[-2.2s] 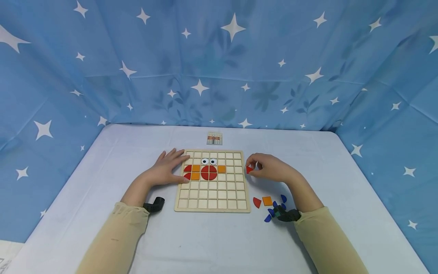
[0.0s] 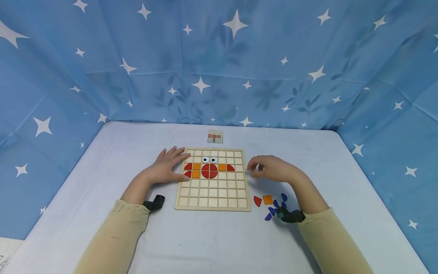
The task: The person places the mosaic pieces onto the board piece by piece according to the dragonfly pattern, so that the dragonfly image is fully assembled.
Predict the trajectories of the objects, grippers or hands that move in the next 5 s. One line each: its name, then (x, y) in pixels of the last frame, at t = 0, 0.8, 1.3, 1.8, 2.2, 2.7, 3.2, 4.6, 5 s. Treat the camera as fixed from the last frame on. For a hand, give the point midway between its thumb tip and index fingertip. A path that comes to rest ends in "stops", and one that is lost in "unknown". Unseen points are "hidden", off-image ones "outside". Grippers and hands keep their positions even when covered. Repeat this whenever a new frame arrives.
orange square tile: (268, 199) (268, 200) (265, 190) (264, 187) (262, 183) (246, 175) (226, 174) (221, 175) (221, 174)
right hand: (252, 174) (271, 192) (268, 188) (268, 188) (267, 185) (250, 176) (230, 175) (223, 177) (223, 177)

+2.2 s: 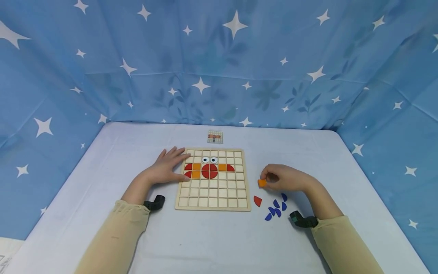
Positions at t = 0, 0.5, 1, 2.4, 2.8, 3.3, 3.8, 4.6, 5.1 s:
orange square tile: (262, 183) (245, 175) (226, 174) (221, 175) stops
red quarter-circle tile: (257, 201) (257, 201) (257, 201) (257, 201) (257, 201) (257, 201) (258, 200) (258, 189) (260, 184)
right hand: (267, 185) (250, 176) (230, 175) (223, 177) (223, 177) (244, 178) (263, 197) (263, 192) (263, 188)

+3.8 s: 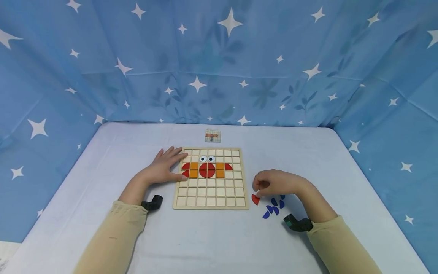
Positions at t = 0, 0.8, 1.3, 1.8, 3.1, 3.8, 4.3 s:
red quarter-circle tile: (255, 199) (256, 187) (257, 182) (256, 178) (260, 176) (243, 171) (229, 172)
right hand: (261, 195) (260, 190) (261, 186) (263, 181) (263, 179) (246, 173) (232, 175)

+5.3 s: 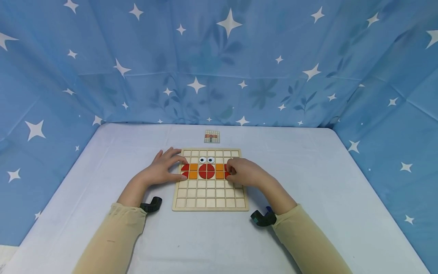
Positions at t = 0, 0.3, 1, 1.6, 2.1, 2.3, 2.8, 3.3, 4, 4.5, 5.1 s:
blue semicircle tile: (274, 203) (274, 203) (274, 203) (274, 203) (274, 203) (274, 202) (271, 196) (270, 194) (246, 180) (220, 178) (204, 183)
right hand: (231, 177) (231, 177) (257, 169) (279, 175) (278, 198) (278, 201) (276, 198) (275, 197) (250, 182) (225, 180) (209, 184)

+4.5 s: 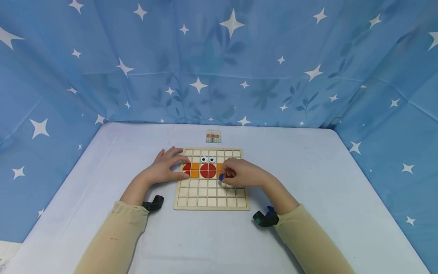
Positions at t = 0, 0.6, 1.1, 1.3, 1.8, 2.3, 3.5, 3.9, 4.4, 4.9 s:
blue semicircle tile: (221, 177) (205, 182) stops
right hand: (226, 179) (211, 183) (209, 184) (207, 184) (209, 183) (226, 169) (284, 192) stops

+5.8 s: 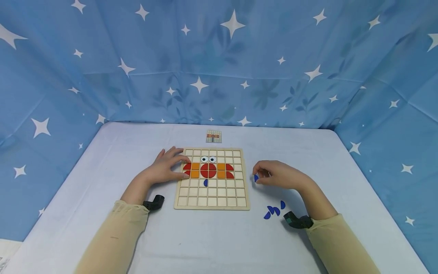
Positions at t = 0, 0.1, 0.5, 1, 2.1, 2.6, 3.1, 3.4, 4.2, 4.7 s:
blue semicircle tile: (256, 178) (251, 176) (230, 175) (214, 178) (210, 183) stops
right hand: (259, 180) (253, 178) (233, 177) (216, 180) (214, 182) (214, 182) (219, 176) (240, 170) (272, 195) (275, 209)

